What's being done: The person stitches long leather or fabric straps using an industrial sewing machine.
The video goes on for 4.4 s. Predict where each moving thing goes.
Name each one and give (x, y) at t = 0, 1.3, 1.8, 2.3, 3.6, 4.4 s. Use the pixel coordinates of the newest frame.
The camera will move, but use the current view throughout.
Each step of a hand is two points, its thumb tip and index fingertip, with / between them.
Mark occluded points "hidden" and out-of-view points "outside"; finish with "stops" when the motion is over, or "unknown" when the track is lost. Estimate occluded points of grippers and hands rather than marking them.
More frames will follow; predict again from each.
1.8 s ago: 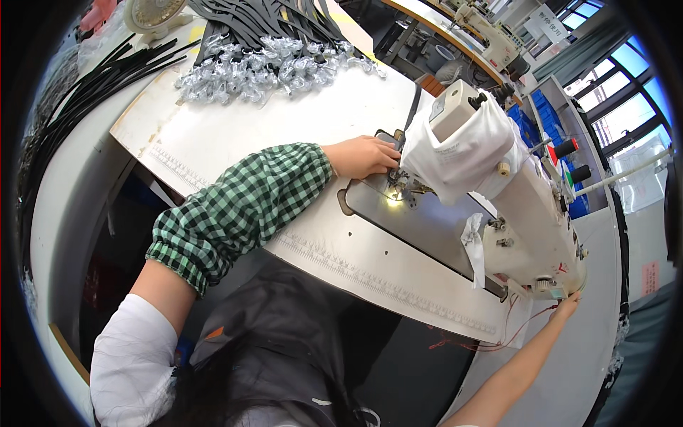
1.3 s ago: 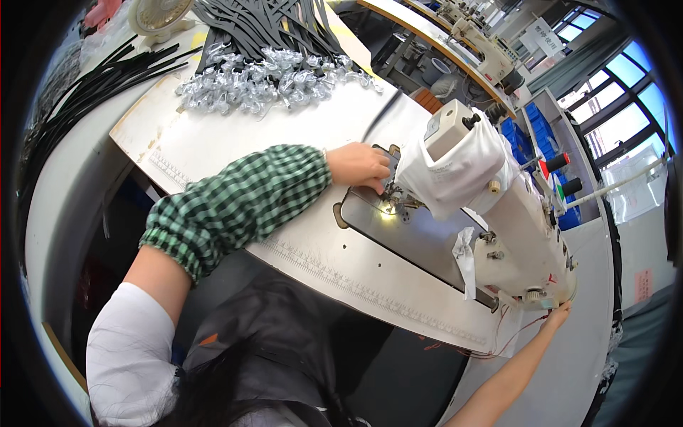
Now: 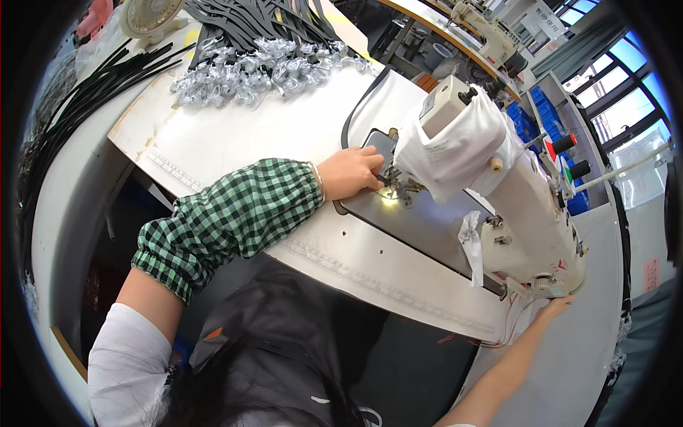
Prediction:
black strap with wrapped buckle: (352, 115) (347, 120) (355, 146) (355, 145) (288, 257) (336, 308)
left hand: (369, 186)/(379, 188) (366, 178)/(377, 181) (372, 212)/(371, 210) (372, 213)/(372, 210) (324, 333)/(327, 323) (351, 243)/(374, 214)
right hand: (573, 294)/(565, 288) (583, 276)/(575, 280) (583, 289)/(576, 291) (567, 296)/(561, 290) (344, 299)/(329, 305) (322, 311)/(324, 314)

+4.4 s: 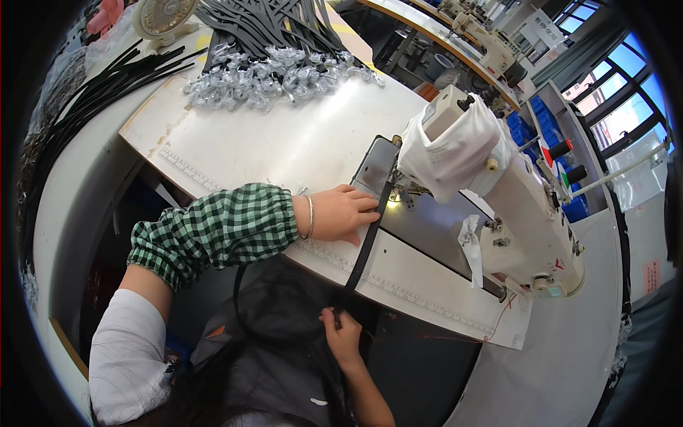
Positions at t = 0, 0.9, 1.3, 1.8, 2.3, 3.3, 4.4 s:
black strap with wrapped buckle: (339, 307) (357, 272) (362, 260) (369, 243) (375, 225) (383, 203) (387, 191)
left hand: (354, 244)/(376, 216) (367, 219)/(379, 199) (367, 223)/(375, 208) (368, 223)/(378, 201) (366, 225)/(374, 209) (366, 227)/(373, 215) (365, 224)/(376, 208)
right hand: (324, 312)/(326, 315) (299, 338)/(295, 333) (317, 336)/(305, 334) (296, 360)/(286, 354) (342, 312)/(323, 311) (345, 308)/(330, 302) (335, 315)/(326, 309)

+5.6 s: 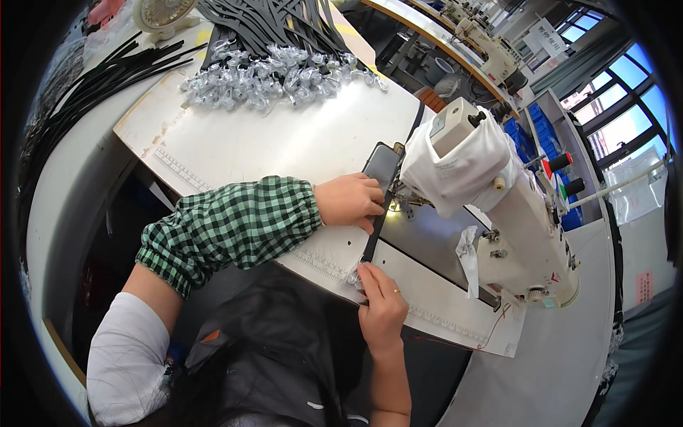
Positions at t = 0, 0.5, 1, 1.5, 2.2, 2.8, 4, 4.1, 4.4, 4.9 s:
black strap with wrapped buckle: (399, 167) (411, 133) (420, 122) (411, 118) (422, 117) (418, 116) (421, 118) (420, 117) (425, 119) (417, 115)
small metal thread snips: hidden (376, 269) (390, 241) hidden hidden hidden hidden hidden hidden hidden
left hand: (365, 232)/(379, 212) (367, 227)/(376, 218) (371, 209)/(384, 204) (370, 211)/(377, 203) (376, 210)/(385, 204) (372, 208)/(382, 200) (379, 207)/(385, 200) stops
right hand: (373, 289)/(366, 267) (387, 264)/(378, 241) (394, 238)/(389, 219) (585, 286)/(591, 286) (581, 299)/(577, 298) (578, 293)/(572, 294) (572, 302)/(566, 302) (573, 300)/(566, 300) (581, 294)/(575, 298) (574, 296)/(566, 296)

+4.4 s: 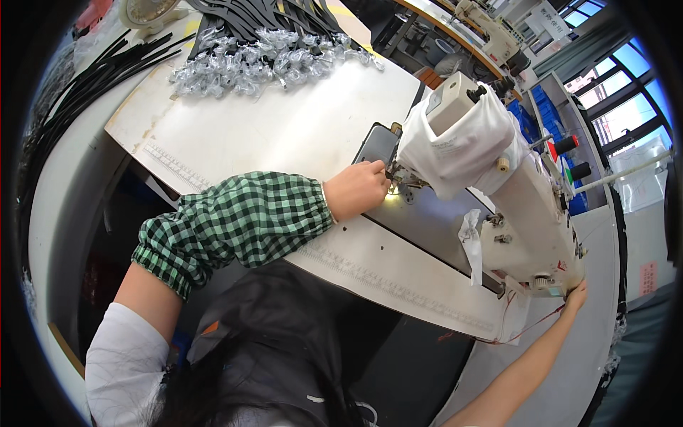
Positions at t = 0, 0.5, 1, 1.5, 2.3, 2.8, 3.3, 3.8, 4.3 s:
black strap with wrapped buckle: hidden hidden hidden hidden hidden hidden (200, 24) (204, 41) (238, 311)
left hand: (375, 191)/(380, 184) (372, 188)/(376, 181) (373, 190)/(377, 183) (372, 190)/(378, 182) (367, 176)/(372, 172) (380, 144)/(380, 138) (246, 54)/(251, 43) (262, 114)/(261, 99) (347, 207)/(348, 203)
right hand: (582, 277)/(576, 281) (575, 279)/(567, 279) (582, 279)/(574, 280) (577, 282)/(571, 282) (572, 281)/(567, 278) (572, 232)/(571, 234) (547, 287)/(542, 287) (384, 296)/(384, 285) (281, 321)/(266, 321)

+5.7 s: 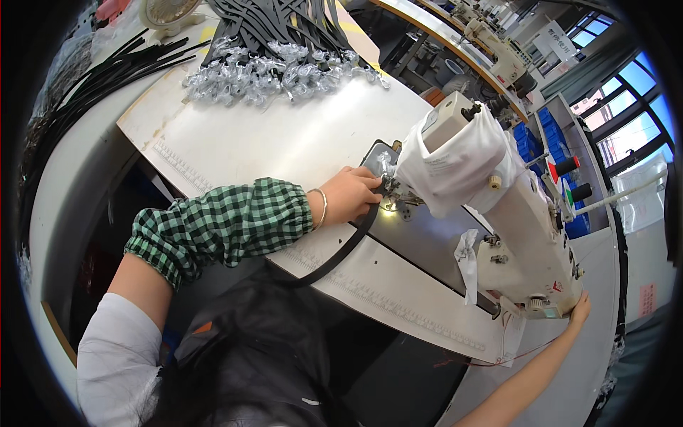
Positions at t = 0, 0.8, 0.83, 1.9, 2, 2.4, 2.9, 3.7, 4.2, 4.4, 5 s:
right hand: (586, 294)/(582, 298) (565, 321)/(561, 319) (563, 328)/(560, 326) (571, 319)/(567, 316) (566, 319)/(562, 312) (580, 301)/(572, 306) (582, 311)/(581, 311) (587, 297)/(586, 297) (585, 302)/(579, 303) (584, 297)/(580, 300) (578, 303)/(570, 307)

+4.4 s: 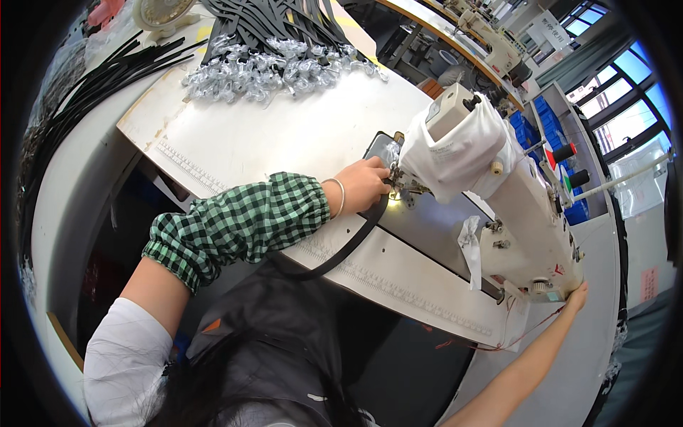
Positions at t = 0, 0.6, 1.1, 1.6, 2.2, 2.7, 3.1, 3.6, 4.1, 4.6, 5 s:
black strap with wrapped buckle: hidden hidden hidden hidden hidden (430, 121) (414, 118) (391, 115) (392, 125) (396, 125) (389, 116)
black strap with wrapped buckle: (315, 272) (318, 274) (315, 275) (321, 275) (334, 280) (348, 284) (343, 278) stops
small metal thread snips: hidden hidden hidden hidden (400, 285) (377, 272) (403, 262) (401, 218) (385, 172) (384, 169) (373, 267)
sewing machine handwheel: (576, 282) (577, 285) (580, 290) stops
left hand: (376, 197)/(389, 192) (375, 200)/(390, 193) (379, 199)/(392, 194) (384, 200)/(398, 194) (370, 212)/(376, 208) (375, 157)/(389, 154) (419, 144)/(424, 128) (357, 165)/(365, 149) (355, 177)/(368, 157) (358, 178)/(370, 157) (359, 169)/(370, 149)
right hand: (588, 284)/(584, 287) (582, 291)/(574, 294) (587, 291)/(582, 291) (572, 310)/(568, 306) (402, 259)/(403, 247) (364, 261)/(365, 243) (386, 247)/(390, 231) (389, 219)/(404, 212) (387, 186)/(393, 183) (383, 177)/(391, 175) (366, 251)/(364, 240)

